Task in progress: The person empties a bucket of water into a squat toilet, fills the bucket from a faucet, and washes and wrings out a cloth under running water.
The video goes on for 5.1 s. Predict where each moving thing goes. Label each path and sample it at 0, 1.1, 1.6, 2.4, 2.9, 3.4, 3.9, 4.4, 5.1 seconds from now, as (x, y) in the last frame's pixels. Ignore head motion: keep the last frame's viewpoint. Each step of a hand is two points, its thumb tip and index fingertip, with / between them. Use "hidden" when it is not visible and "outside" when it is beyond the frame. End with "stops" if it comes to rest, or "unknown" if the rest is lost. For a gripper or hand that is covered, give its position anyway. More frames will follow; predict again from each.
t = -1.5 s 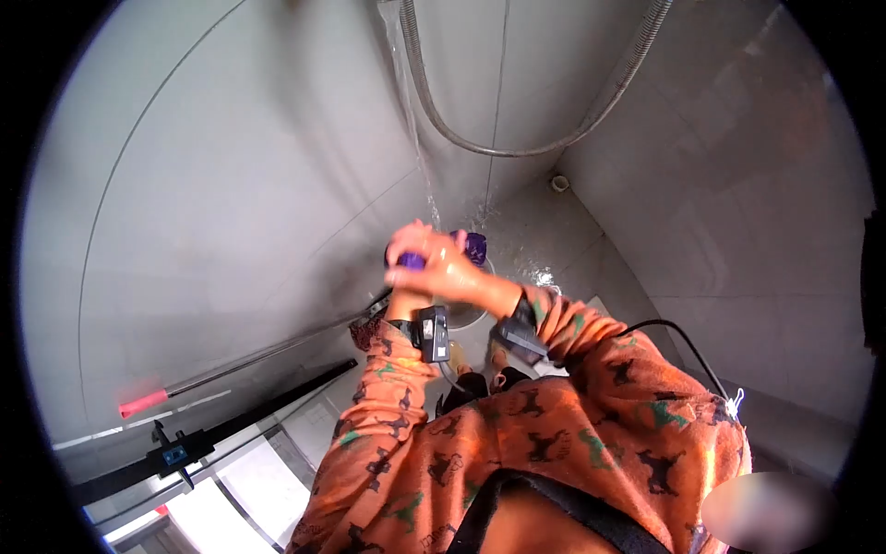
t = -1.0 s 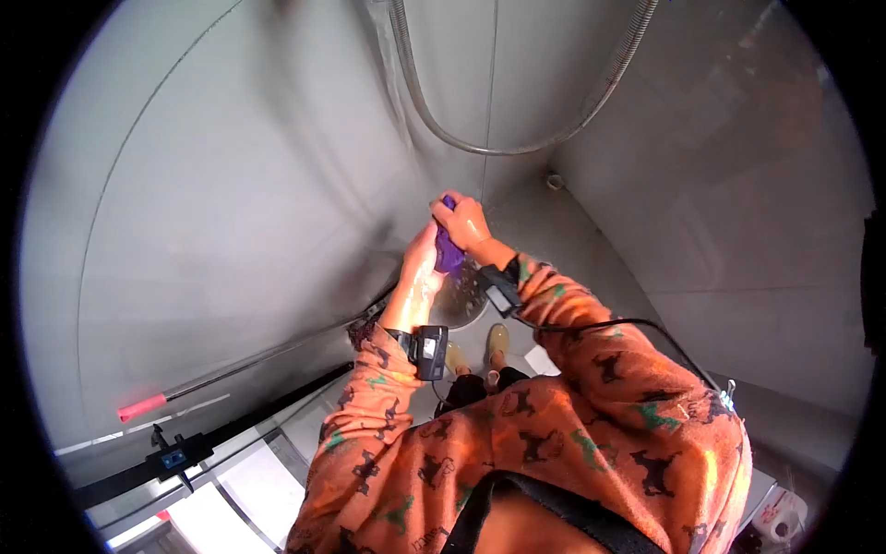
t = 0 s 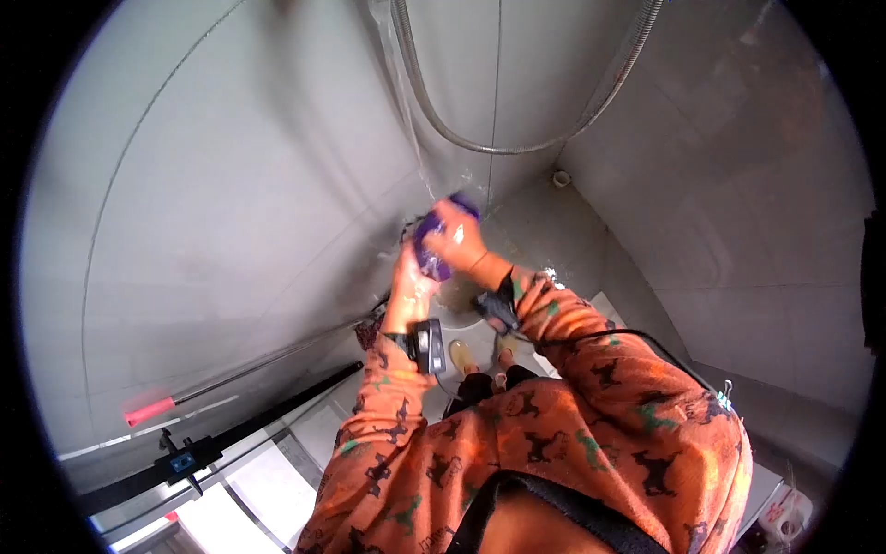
purple cloth: (436, 238) (450, 242) (443, 260) (443, 256) (436, 269) (478, 269) (417, 338) (423, 385) (455, 341)
white plastic bucket with colorful label: (453, 292) (453, 292) (453, 292) (453, 292) (453, 292) (453, 292) (453, 292) (489, 191) (533, 238)
left hand: (413, 232)/(431, 231) (420, 246)/(433, 239) (418, 247)/(446, 248) (446, 256)/(419, 226) (425, 256)/(418, 262) (483, 262)/(484, 261) (395, 328)/(390, 329) (406, 376)/(399, 373) (439, 326)/(430, 322)
right hand: (433, 235)/(436, 219) (487, 220)/(469, 214) (438, 259)/(436, 241) (455, 229)/(444, 232) (442, 240)/(438, 242) (455, 265)/(454, 262) (481, 302)/(488, 283) (473, 276)/(494, 278) (547, 250)/(544, 270)

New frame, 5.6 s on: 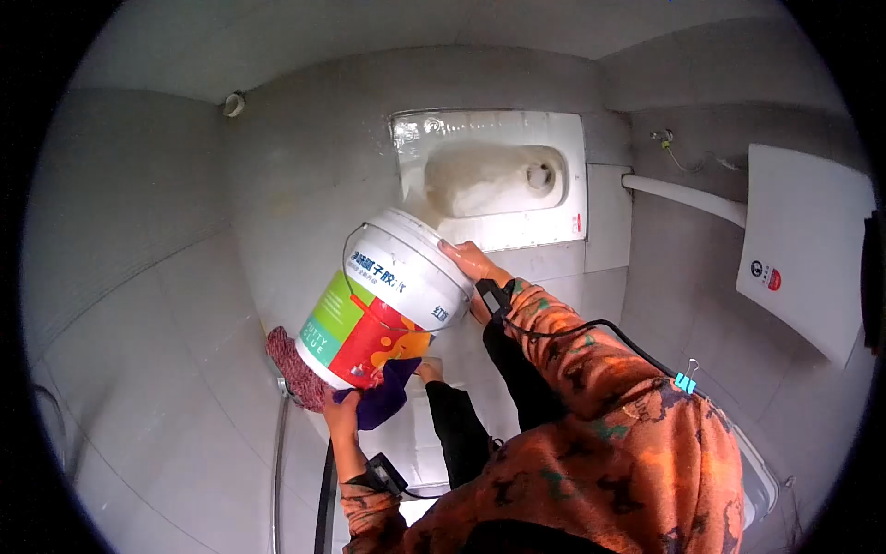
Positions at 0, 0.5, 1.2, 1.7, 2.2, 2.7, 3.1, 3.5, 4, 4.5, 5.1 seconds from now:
purple cloth: (381, 397) (362, 446) (380, 462) (378, 452) (309, 437) (313, 414) (295, 433) (316, 440) (302, 448) (289, 439) (295, 463)
white plastic bucket with colorful label: (386, 302) (356, 371) (281, 366) (279, 340) (302, 551) stops
left hand: (356, 392)/(343, 385) (334, 443)/(317, 433) (361, 469)/(354, 461) (363, 455)/(360, 450) (304, 454)/(294, 437) (314, 429)/(308, 417) (272, 445)/(278, 431) (285, 435)/(292, 424) (258, 455)/(275, 449) (267, 444)/(270, 433) (269, 474)/(272, 459)
right hand: (439, 242)/(444, 262) (421, 326)/(420, 323) (350, 355)/(350, 349) (355, 321)/(353, 316) (304, 419)/(302, 405) (288, 401)/(285, 395) (273, 405)/(275, 395) (272, 433)/(278, 415) (288, 422)/(292, 417) (262, 422)/(260, 416) (272, 441)/(270, 432)

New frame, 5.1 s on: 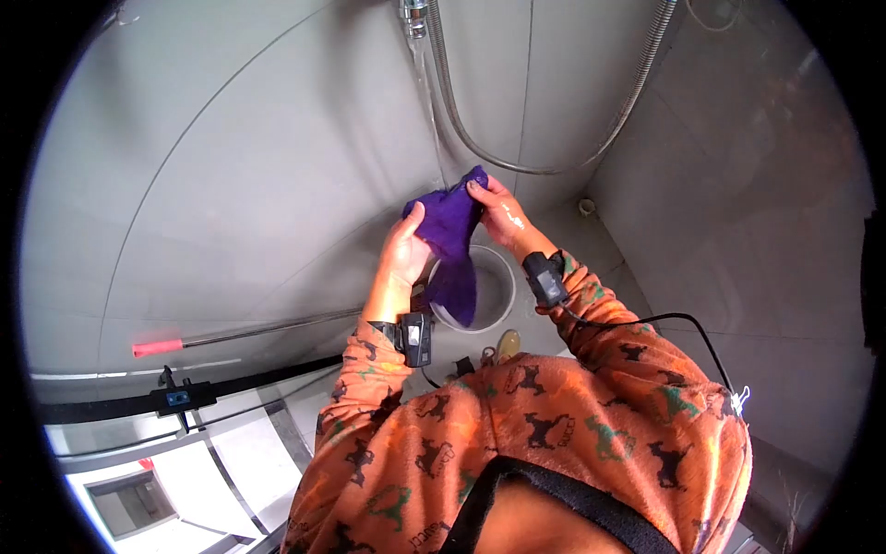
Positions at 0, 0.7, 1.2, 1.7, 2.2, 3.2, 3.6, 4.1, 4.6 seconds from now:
purple cloth: (448, 233) (440, 248) (421, 211) (467, 255) (463, 262) (453, 237) (456, 250) (461, 247) (474, 248)
left hand: (420, 205)/(443, 198) (427, 208)/(448, 215) (405, 204)/(429, 206) (431, 213)/(454, 213) (432, 214)/(446, 211) (415, 196)/(438, 198) (409, 199)/(438, 199) (427, 200)/(447, 198) (410, 210)/(433, 214)
right hand: (468, 186)/(458, 184) (446, 209)/(452, 216) (413, 219)/(421, 220) (446, 195)/(443, 208) (428, 206)/(438, 218) (416, 205)/(426, 202) (426, 220)/(427, 193) (428, 195)/(436, 202) (437, 210)/(438, 193)

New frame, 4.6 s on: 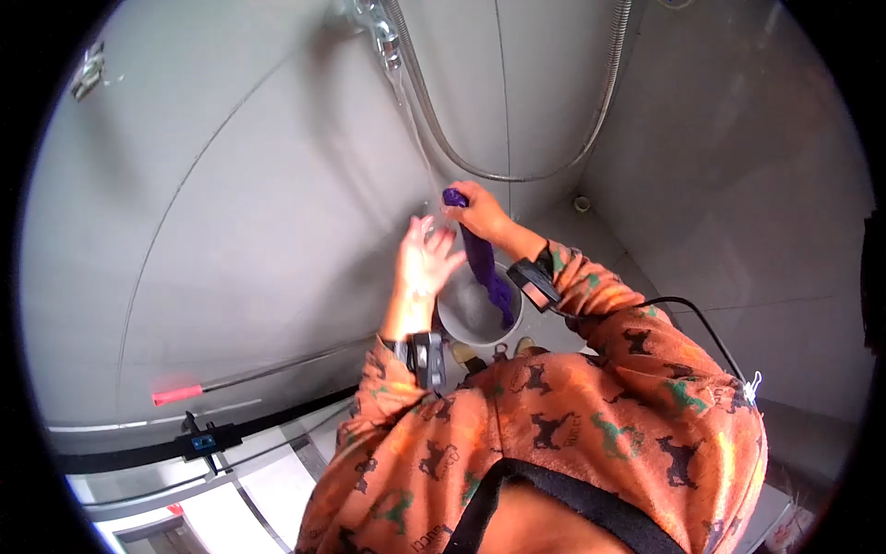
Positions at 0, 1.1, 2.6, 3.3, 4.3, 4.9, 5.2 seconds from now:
purple cloth: (479, 255) (478, 272) (436, 238) (458, 265) (469, 260) (458, 263) (465, 266)
left hand: (413, 221)/(437, 223) (442, 233)/(458, 235) (402, 221)/(424, 218) (401, 204)/(419, 206) (426, 241)/(447, 238) (434, 221)/(446, 225) (461, 245)/(465, 244)
right hand: (438, 219)/(440, 203) (450, 225)/(444, 225) (405, 265)/(415, 260) (422, 214)/(412, 208) (415, 257)/(412, 247) (441, 222)/(453, 231) (452, 233)/(443, 235)

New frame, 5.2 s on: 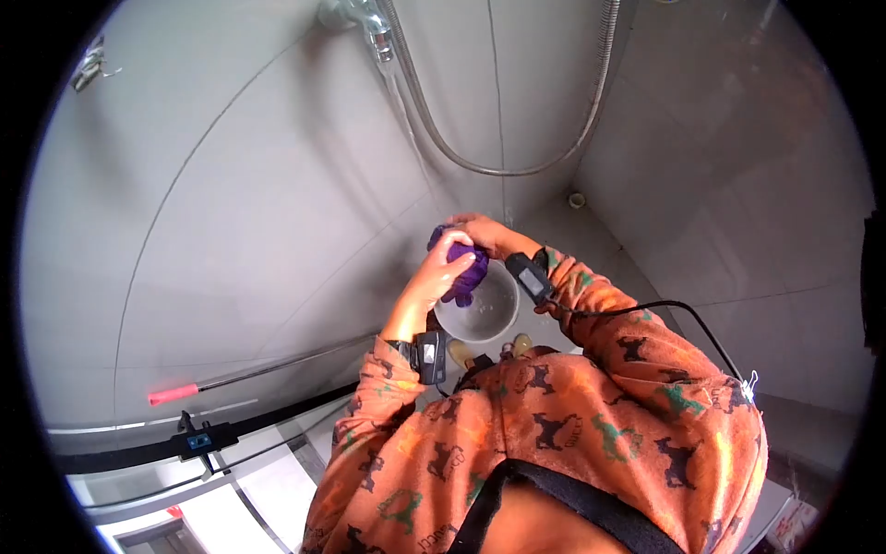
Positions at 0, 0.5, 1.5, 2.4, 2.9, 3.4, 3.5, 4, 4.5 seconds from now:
purple cloth: (465, 265) (453, 244) (451, 254) (448, 240) (453, 260) (456, 259) (442, 245) (454, 258) (464, 270)
left hand: (462, 244)/(465, 243) (417, 220)/(437, 221) (423, 221)/(438, 221) (428, 217)/(447, 218) (426, 217)/(441, 218) (442, 232)/(454, 238) (438, 225)/(454, 229) (463, 273)/(468, 270) (443, 227)/(447, 224)
right hand: (452, 232)/(442, 233) (433, 206)/(444, 214) (421, 216)/(435, 223) (422, 200)/(432, 208) (446, 204)/(437, 211) (442, 240)/(440, 227) (435, 244)/(433, 228) (446, 317)/(410, 303) (466, 227)/(465, 215)

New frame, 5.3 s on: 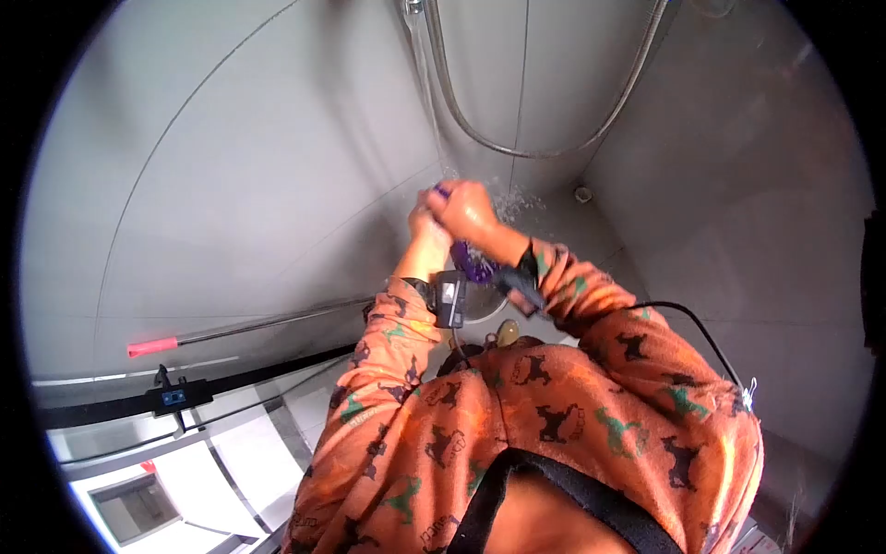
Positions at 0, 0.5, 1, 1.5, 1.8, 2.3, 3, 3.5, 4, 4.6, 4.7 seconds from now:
purple cloth: (468, 252) (433, 212) (459, 236) (485, 247) (460, 228) (479, 242) (443, 235) (479, 239) (450, 202) (463, 264) (459, 220)
left hand: (432, 193)/(449, 195) (428, 191)/(453, 195) (433, 187)/(448, 193) (435, 208)/(451, 212) (428, 203)/(449, 206) (458, 194)/(466, 197) (434, 199)/(447, 203) (429, 170)/(443, 183) (425, 198)/(442, 200) (425, 202)/(447, 205) (435, 185)/(449, 190)
right hand: (433, 196)/(444, 199) (420, 221)/(425, 217) (448, 199)/(450, 204) (467, 207)/(459, 203) (439, 202)/(448, 208) (476, 193)/(462, 209) (444, 207)/(453, 209) (458, 209)/(454, 185) (439, 203)/(447, 193) (428, 202)/(438, 207) (443, 173)/(453, 187)

